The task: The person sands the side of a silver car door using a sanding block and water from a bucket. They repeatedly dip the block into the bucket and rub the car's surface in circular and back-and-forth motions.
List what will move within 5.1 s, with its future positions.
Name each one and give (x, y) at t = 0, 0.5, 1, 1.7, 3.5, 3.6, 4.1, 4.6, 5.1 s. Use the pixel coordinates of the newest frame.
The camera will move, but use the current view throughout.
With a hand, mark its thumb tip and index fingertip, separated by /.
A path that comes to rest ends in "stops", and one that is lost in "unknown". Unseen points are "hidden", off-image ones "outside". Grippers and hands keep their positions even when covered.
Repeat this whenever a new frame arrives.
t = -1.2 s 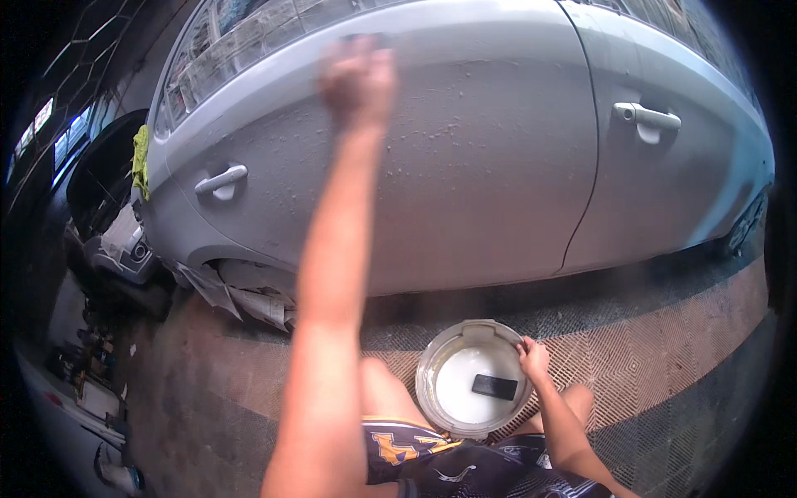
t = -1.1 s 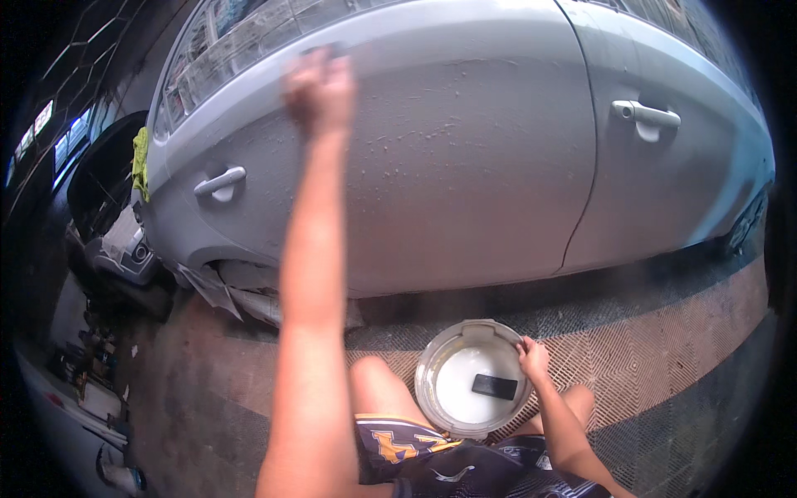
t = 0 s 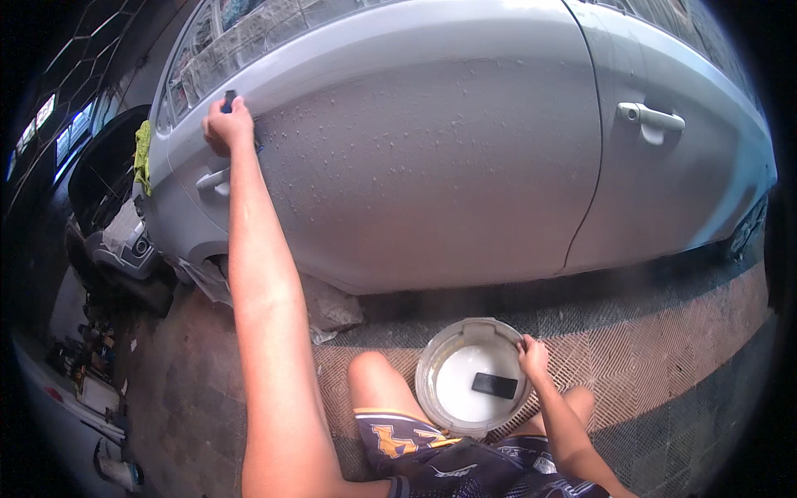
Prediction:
black and blue sanding block: (238, 118) (231, 127) (258, 104) (238, 127) (475, 375) (476, 373) (507, 226) (540, 209) (527, 195)
translucent gray plastic bucket: (473, 376) (473, 377) (470, 375) (469, 376) (475, 376) (481, 377) (483, 372) (479, 372) (491, 374)
left hand: (252, 89)/(242, 88) (242, 101)/(230, 100) (286, 70)/(272, 69) (243, 95)/(228, 96) (494, 367)/(489, 353) (489, 369)/(484, 356) (506, 235)/(523, 221) (550, 201)/(564, 196) (539, 190)/(551, 187)
right hand: (517, 344)/(521, 342) (516, 346)/(520, 344) (517, 346)/(521, 345) (509, 346)/(511, 341) (528, 361)/(534, 359) (531, 361)/(537, 360) (530, 342)/(537, 342) (521, 337)/(524, 336) (537, 352)/(542, 351)

